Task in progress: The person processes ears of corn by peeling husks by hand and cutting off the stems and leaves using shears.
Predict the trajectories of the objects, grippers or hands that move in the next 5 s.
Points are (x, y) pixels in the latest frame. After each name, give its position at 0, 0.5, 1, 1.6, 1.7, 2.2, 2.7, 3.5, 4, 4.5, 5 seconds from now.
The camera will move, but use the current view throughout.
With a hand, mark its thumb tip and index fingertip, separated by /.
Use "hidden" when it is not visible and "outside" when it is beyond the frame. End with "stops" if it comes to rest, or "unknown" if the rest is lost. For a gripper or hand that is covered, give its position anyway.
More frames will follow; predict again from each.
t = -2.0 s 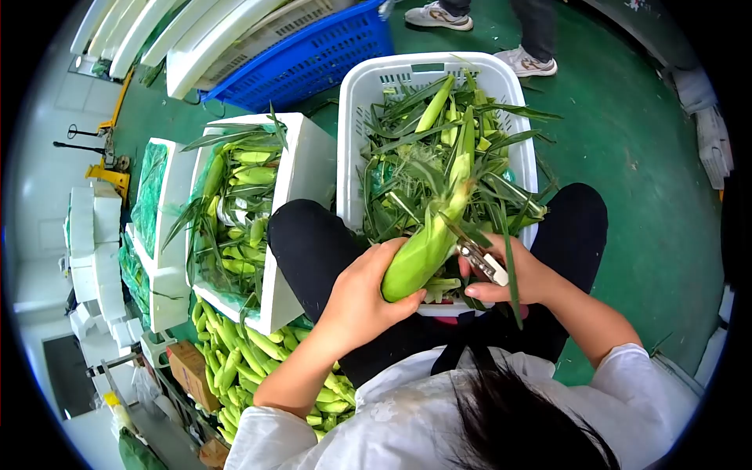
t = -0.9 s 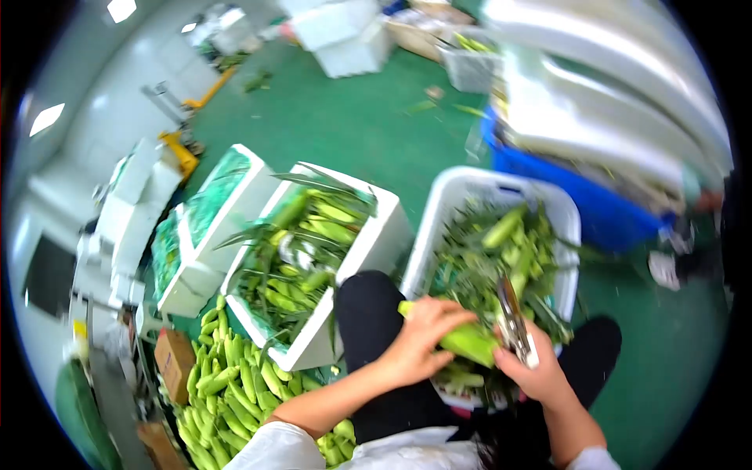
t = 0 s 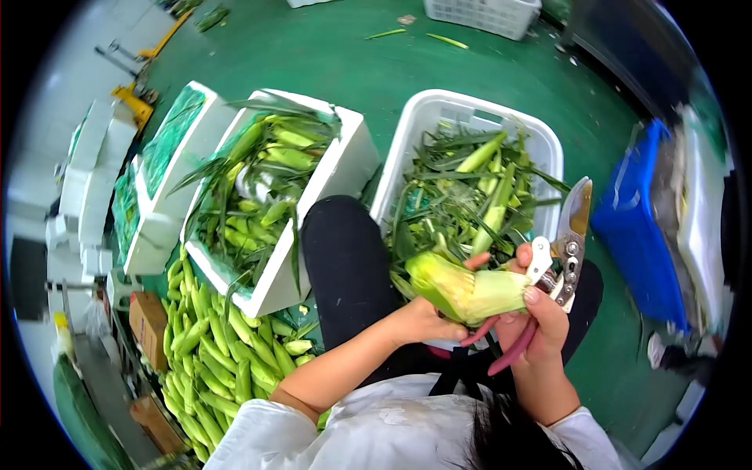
pruning shears with pink handles: (552, 273) (373, 289) (425, 328) (443, 296) (443, 292) (425, 255) (484, 301) (600, 278) (524, 305) (528, 305) (523, 299)
ear of corn in green husk: (468, 290) (208, 381) hidden hidden hidden hidden hidden hidden hidden hidden hidden
ear of corn in green husk: hidden hidden hidden hidden (228, 226) (352, 227) (428, 287) (530, 237) (459, 253) (419, 254) (456, 289)
left hand: (472, 332)/(485, 268) (225, 394)/(230, 387) (197, 276)/(197, 270) (219, 210)/(213, 204) (229, 211)/(219, 204) (318, 266)/(326, 225) (412, 311)/(416, 302) (410, 215)/(417, 191) (463, 233)/(460, 219) (414, 228)/(424, 213) (470, 309)/(468, 261)
right hand: (528, 293)/(518, 251) (367, 304)/(352, 287) (410, 350)/(404, 337) (419, 316)/(424, 288) (419, 316)/(425, 284) (410, 284)/(421, 229) (471, 313)/(473, 309) (595, 268)/(584, 256) (497, 317)/(511, 292) (510, 319)/(536, 286) (507, 324)/(513, 293)

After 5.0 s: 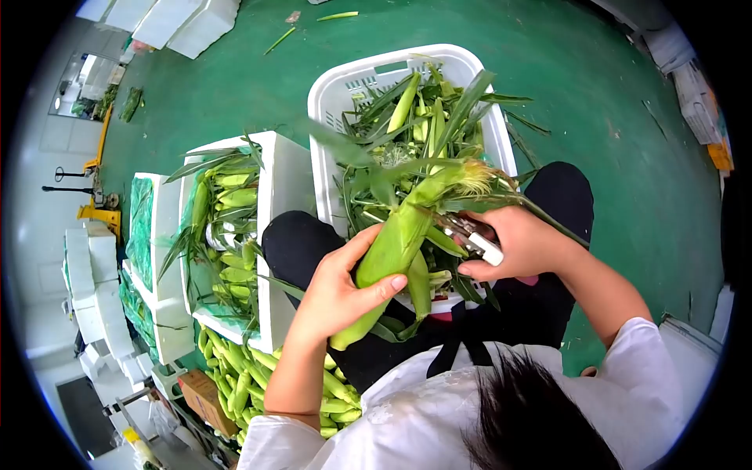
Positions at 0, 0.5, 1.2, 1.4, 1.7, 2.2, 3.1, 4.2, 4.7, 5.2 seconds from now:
pruning shears with pink handles: (476, 241) (482, 281) (464, 233) (459, 229) (482, 255) (460, 273) (460, 238) (320, 391) (413, 287) (460, 288)
ear of corn in green husk: (385, 264) (403, 296) (389, 250) (398, 253) (412, 269) (388, 275) (391, 266) (255, 326) hidden hidden
left hand: (407, 280)/(391, 228) (392, 310)/(428, 283) (388, 265)/(394, 225) (398, 269)/(388, 226) (425, 300)/(426, 244) (365, 265)/(342, 250) (372, 268)/(364, 243) (253, 336)/(278, 322) (234, 441)/(232, 439) (229, 207)/(221, 208)
right hand: (466, 276)/(464, 238) (479, 318)/(464, 290) (450, 263)/(433, 244) (441, 264)/(423, 236) (456, 291)/(435, 258) (425, 299)/(416, 266) (439, 267)/(424, 234) (331, 395)/(302, 380) (418, 306)/(401, 293) (459, 300)/(445, 287)

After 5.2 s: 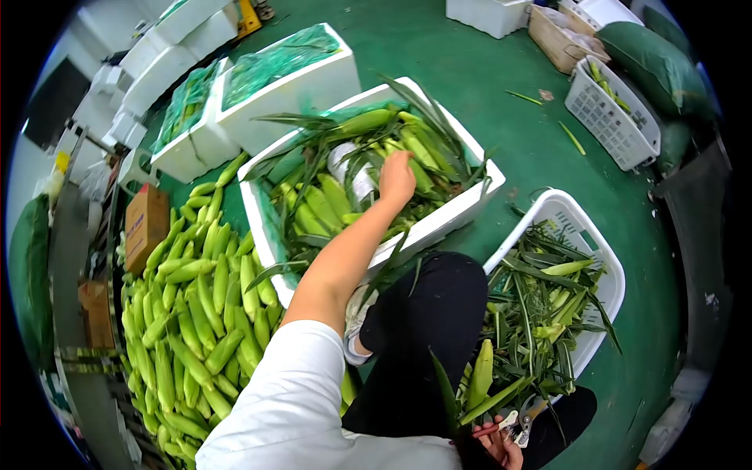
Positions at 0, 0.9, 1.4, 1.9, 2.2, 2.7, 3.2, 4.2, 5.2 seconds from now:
pruning shears with pink handles: (515, 427) (598, 387) (567, 401) (595, 423) (571, 424) (567, 421) (568, 415) (544, 454) (525, 339)
ear of corn in green husk: (411, 168) (630, 355) (601, 416) (619, 417) (606, 390) (610, 399) (586, 400) (562, 435) (197, 375)
left hand: (405, 169)/(396, 158) (576, 367)/(570, 356) (549, 413)/(541, 379) (624, 350)/(596, 363) (586, 377)/(578, 366) (561, 348)/(575, 341) (544, 403)/(540, 370) (534, 435)/(520, 429) (178, 364)/(195, 358)
right hand: (510, 434)/(502, 416) (585, 400)/(597, 366) (557, 414)/(561, 407) (573, 443)/(590, 409) (552, 431)/(574, 413) (542, 437)/(550, 418) (550, 432)/(578, 392) outside/(529, 442) (515, 350)/(518, 341)

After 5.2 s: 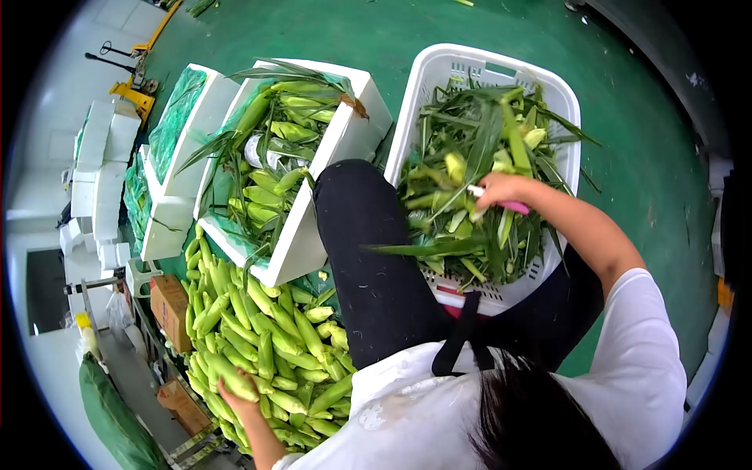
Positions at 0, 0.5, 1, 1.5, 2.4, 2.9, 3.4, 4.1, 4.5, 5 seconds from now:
pruning shears with pink handles: (488, 196) (475, 141) (549, 283) (475, 244) (568, 272) (534, 265) (553, 264) (539, 255) (545, 306) (483, 289)
ear of corn in green husk: (254, 113) (254, 113) (252, 112) (245, 149) (454, 244) (486, 208) (438, 232) (462, 255) (491, 302) (229, 350)
left hand: (218, 377)/(230, 367) (195, 343)/(193, 340) (254, 127)/(239, 125) (234, 172)/(251, 170) (417, 292)/(429, 227) (500, 237)/(477, 247) (406, 193)/(455, 183) (472, 280)/(466, 227) (467, 322)/(487, 289) (209, 349)/(225, 336)
right hand: (480, 212)/(484, 201) (465, 147)/(471, 145) (523, 288)/(548, 254) (452, 265)/(464, 230) (546, 284)/(563, 251) (506, 289)/(514, 250) (525, 285)/(535, 250) (522, 282)/(521, 254) (533, 341)/(514, 302) (486, 297)/(469, 279)

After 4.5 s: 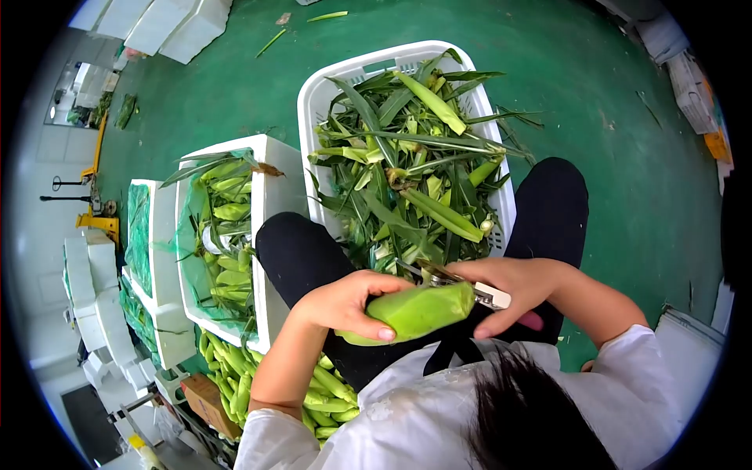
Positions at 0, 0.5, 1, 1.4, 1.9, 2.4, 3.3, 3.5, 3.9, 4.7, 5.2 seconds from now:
pruning shears with pink handles: (479, 293) (426, 292) (431, 279) (430, 286) (433, 272) (472, 221) (487, 256) (474, 290) (435, 270) (476, 233) (446, 257)
ear of corn in green husk: (414, 313) (253, 420) hidden hidden hidden hidden hidden hidden hidden hidden hidden
ear of corn in green husk: hidden hidden hidden (267, 180) (192, 220) (394, 253) (330, 231) (326, 221) (332, 243) (340, 235) (363, 230)
left hand: (391, 341)/(416, 297) (238, 425)/(247, 410) (193, 344)/(195, 334) (254, 174)/(259, 185) (176, 233)/(198, 205) (363, 261)/(407, 247) (364, 264)/(343, 195) (321, 224)/(306, 189) (298, 264)/(300, 234) (297, 227)/(326, 204) (323, 228)/(354, 209)
right hand: (475, 335)/(446, 301) (427, 301)/(415, 287) (430, 299)/(423, 280) (438, 300)/(422, 297) (431, 305)/(420, 268) (458, 259)/(448, 200) (479, 284)/(460, 258) (463, 320)/(445, 284) (421, 296)/(414, 266) (449, 266)/(449, 240) (430, 293)/(427, 252)

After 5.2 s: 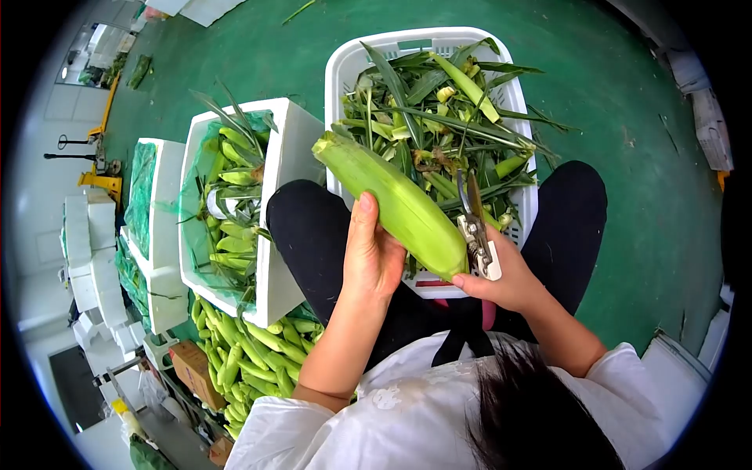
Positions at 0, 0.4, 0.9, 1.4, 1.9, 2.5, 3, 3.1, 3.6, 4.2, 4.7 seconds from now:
pruning shears with pink handles: (477, 243) (480, 248) (522, 223) (510, 268) (528, 272) (396, 302) (461, 268) (485, 263) (437, 223) (506, 208) (504, 186)
ear of corn in green husk: (395, 204) (410, 221) (382, 213) (442, 250) (497, 237) (244, 451) hidden hidden hidden hidden hidden
ear of corn in green husk: hidden hidden hidden (236, 155) (236, 155) (236, 155) (229, 154) (238, 146) (219, 110) (414, 219) (412, 238)
left hand: (354, 196)/(385, 181) (366, 200)/(404, 188) (349, 205)/(381, 180) (351, 156)/(370, 150) (438, 283)/(434, 210) (243, 460)/(245, 451) (236, 160)/(243, 165) (246, 141)/(258, 149) (246, 147)/(245, 135) (389, 303)/(377, 248) (382, 298)/(365, 248)
right hand: (457, 279)/(456, 236) (463, 283)/(447, 242) (503, 238)/(519, 208) (483, 308)/(491, 254) (477, 285)/(505, 228) (396, 327)/(384, 301) (450, 288)/(437, 275) (472, 268)/(451, 278) (419, 276)/(416, 197) (504, 229)/(500, 178) (480, 212)/(474, 183)

